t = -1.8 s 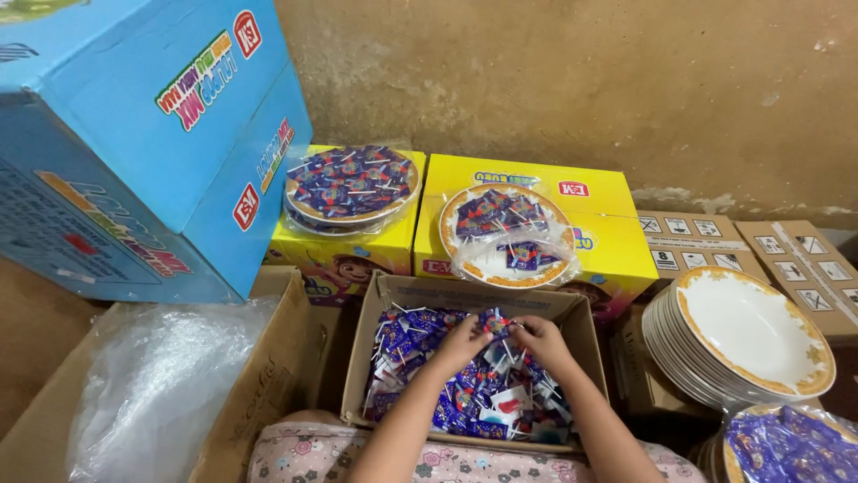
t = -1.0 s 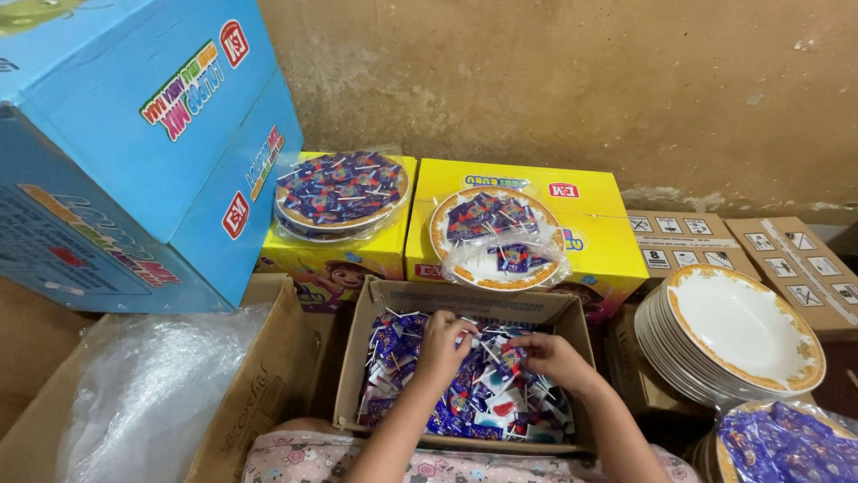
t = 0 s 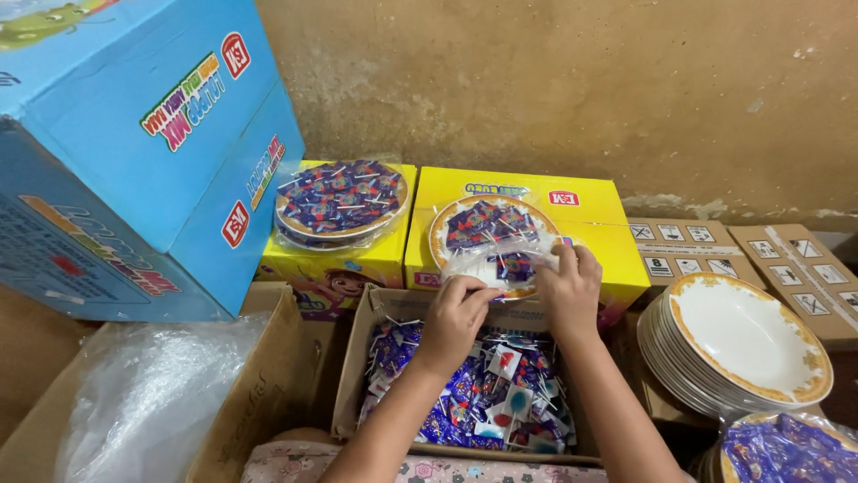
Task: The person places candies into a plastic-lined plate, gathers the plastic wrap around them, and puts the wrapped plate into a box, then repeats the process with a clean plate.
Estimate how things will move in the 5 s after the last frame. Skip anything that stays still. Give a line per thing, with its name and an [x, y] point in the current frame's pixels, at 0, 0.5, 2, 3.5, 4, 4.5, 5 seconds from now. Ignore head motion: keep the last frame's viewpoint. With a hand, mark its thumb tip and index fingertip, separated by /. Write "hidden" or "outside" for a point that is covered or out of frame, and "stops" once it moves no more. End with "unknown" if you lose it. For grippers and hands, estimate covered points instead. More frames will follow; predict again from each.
purple wrapped lollipop: [542, 263] [575, 285] hidden hidden hidden hidden hidden
left hand: [488, 295]/[502, 292] [491, 297]/[500, 299] [483, 400]/[492, 388] [471, 295]/[478, 293] [498, 298]/[490, 279] [483, 302]/[485, 270] [481, 371]/[483, 353]
right hand: [541, 266]/[541, 270] [569, 293]/[561, 288] [525, 377]/[523, 373] [505, 286]/[499, 281] [500, 296]/[491, 277] [540, 340]/[533, 337] [522, 363]/[523, 344]

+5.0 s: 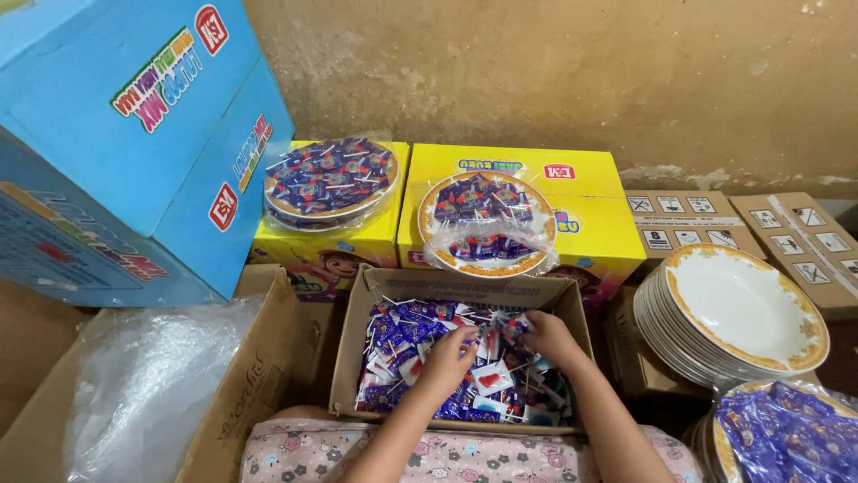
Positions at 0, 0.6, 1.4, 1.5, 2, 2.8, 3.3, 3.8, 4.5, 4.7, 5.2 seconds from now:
purple wrapped lollipop: [468, 342] [472, 326] [458, 294] [454, 278] [443, 267] [458, 244] hidden hidden hidden hidden hidden
purple wrapped lollipop: [521, 325] [514, 333] [518, 328] [515, 326] [515, 330] [512, 325] [466, 258] hidden hidden hidden hidden
left hand: [476, 350]/[478, 332] [459, 330]/[464, 322] [446, 307]/[455, 301] [445, 281]/[456, 273] [427, 282]/[443, 261] [461, 251]/[458, 251] [453, 240]/[457, 233] [455, 250]/[456, 235] [470, 327]/[480, 306] [471, 333]/[477, 324] [456, 331]/[462, 301]
right hand: [519, 340]/[520, 321] [501, 349]/[499, 332] [512, 327]/[514, 328] [506, 326]/[510, 328] [505, 328]/[507, 331] [517, 327]/[511, 314] [477, 265]/[471, 263] [454, 255]/[452, 246] [512, 349]/[511, 328] [517, 347]/[511, 339] [521, 330]/[512, 310]

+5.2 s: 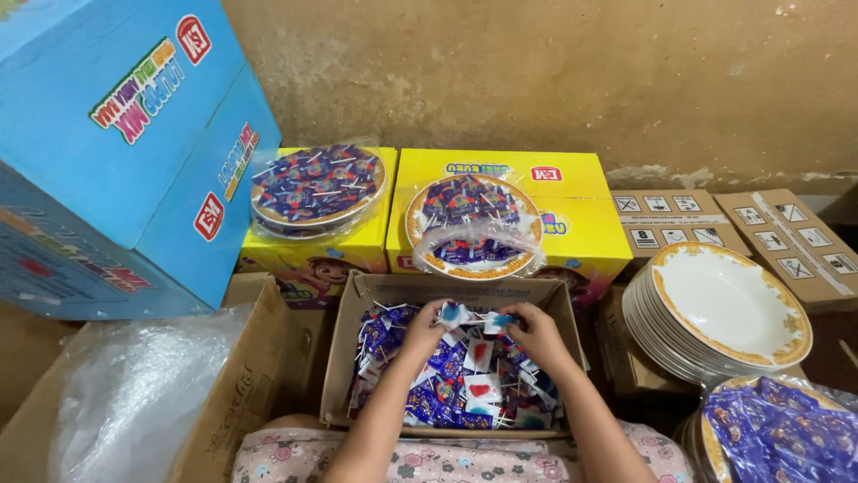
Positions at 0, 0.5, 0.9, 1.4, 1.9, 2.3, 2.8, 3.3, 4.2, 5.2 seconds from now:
purple wrapped lollipop: [452, 314] [432, 293] [449, 255] [452, 252] hidden hidden hidden hidden hidden hidden
purple wrapped lollipop: [499, 322] [518, 266] [477, 247] [475, 247] hidden hidden hidden hidden hidden hidden
purple wrapped lollipop: hidden hidden hidden hidden hidden hidden hidden hidden [490, 330] [462, 252]
left hand: [444, 334]/[450, 304] [438, 295]/[438, 289] [433, 270]/[450, 257] [447, 265]/[455, 254] [460, 244]/[455, 245] [461, 261]/[457, 249] [452, 362]/[455, 358] [465, 365]/[477, 347] [468, 367]/[488, 357] [447, 253]/[456, 252]
right hand: [508, 331]/[499, 312] [521, 270]/[520, 265] [481, 247]/[474, 245] [475, 253]/[472, 254] [475, 256]/[469, 256] [493, 267]/[482, 262] [506, 350]/[496, 347] [490, 361]/[490, 353] [495, 336]/[489, 325] [474, 248]/[466, 245]

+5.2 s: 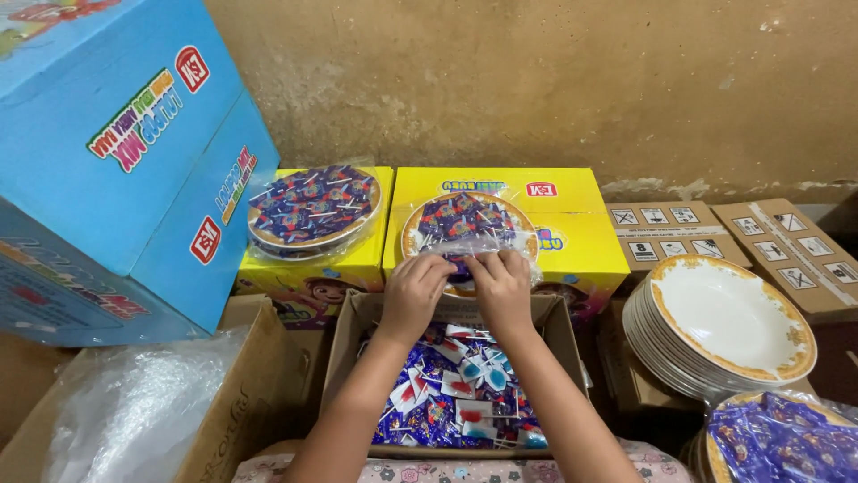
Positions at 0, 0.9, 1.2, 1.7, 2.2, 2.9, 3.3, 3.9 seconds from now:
purple wrapped lollipop: hidden hidden hidden hidden hidden [455, 352] [455, 349] [461, 295]
purple wrapped lollipop: hidden hidden hidden hidden hidden hidden [503, 362] [519, 287]
left hand: [447, 271]/[456, 270] [442, 263]/[439, 251] [441, 278]/[447, 266] [470, 391]/[475, 378] [474, 376]/[477, 374] [452, 359]/[454, 335] [457, 364]/[457, 339] [453, 299]/[471, 287]
right hand: [474, 265]/[466, 262] [465, 265]/[468, 258] [494, 280]/[490, 274] [500, 382]/[506, 372] [477, 412]/[490, 380] [485, 390]/[483, 387] [508, 374]/[494, 348] [531, 293]/[525, 288]

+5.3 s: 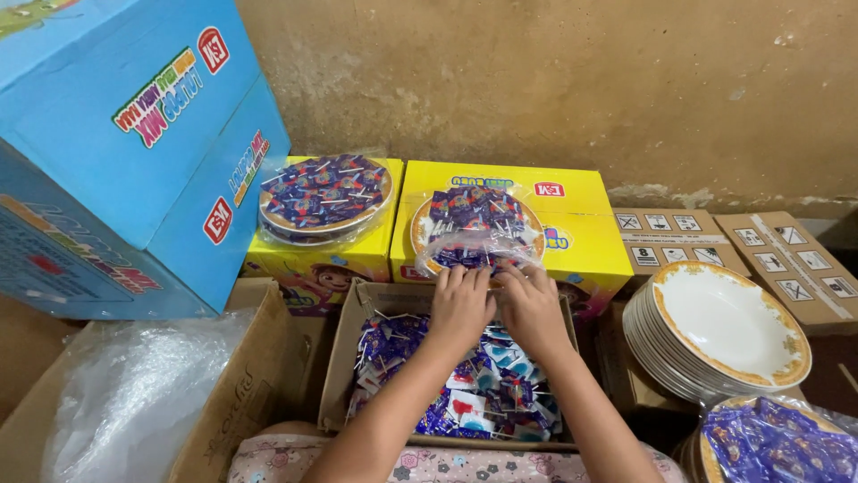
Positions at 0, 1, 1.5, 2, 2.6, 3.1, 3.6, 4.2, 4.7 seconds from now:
purple wrapped lollipop: hidden hidden [452, 348] [456, 345] [459, 343] [462, 283] [445, 257] hidden hidden
purple wrapped lollipop: hidden hidden [499, 346] [498, 334] [513, 261] hidden hidden hidden hidden
left hand: [493, 298]/[490, 271] [472, 387]/[473, 358] [459, 358]/[456, 351] [449, 344]/[453, 337] [455, 344]/[460, 337] [459, 299]/[457, 289] [443, 258]/[439, 250] [461, 347]/[464, 339] [454, 373]/[457, 372]
right hand: [504, 292]/[497, 278] [476, 384]/[476, 378] [505, 343]/[496, 339] [508, 340]/[498, 330] [510, 264]/[512, 268] [522, 301]/[526, 296] [518, 314]/[521, 308] [499, 346]/[501, 344] [494, 378]/[492, 367]

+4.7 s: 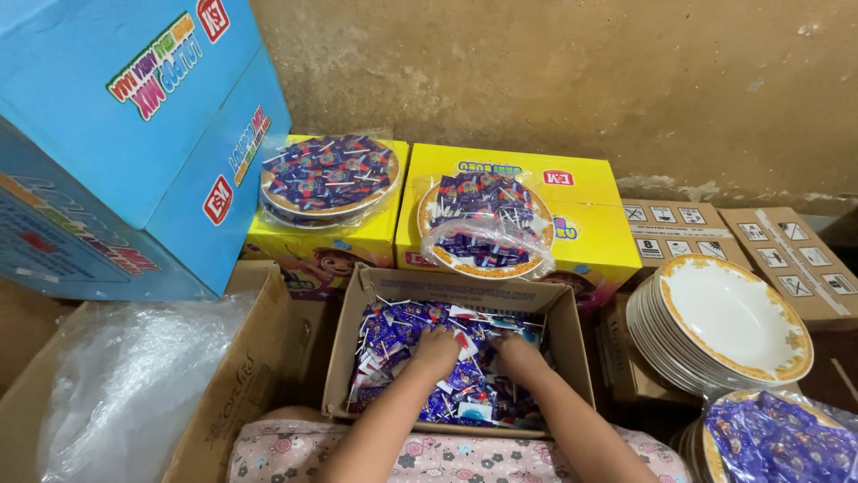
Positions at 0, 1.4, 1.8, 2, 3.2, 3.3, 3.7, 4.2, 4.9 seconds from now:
purple wrapped lollipop: hidden hidden [458, 323] [463, 316] [455, 243] [461, 246] hidden hidden hidden
purple wrapped lollipop: hidden hidden hidden hidden hidden hidden hidden [495, 360] [520, 339]
left hand: [455, 354]/[458, 352] [459, 329]/[462, 328] [459, 328]/[461, 322] [465, 321]/[468, 316] [454, 242]/[452, 232] [457, 246]/[453, 228] [457, 330]/[456, 325] [467, 347]/[471, 341] [502, 362]/[501, 363]
right hand: [495, 359]/[493, 348] [517, 360]/[513, 347] [503, 340]/[506, 317] [500, 359]/[509, 356] [501, 372]/[509, 362] [507, 367]/[508, 364] [501, 364]/[514, 361] [495, 353]/[497, 353] [538, 326]/[532, 324]

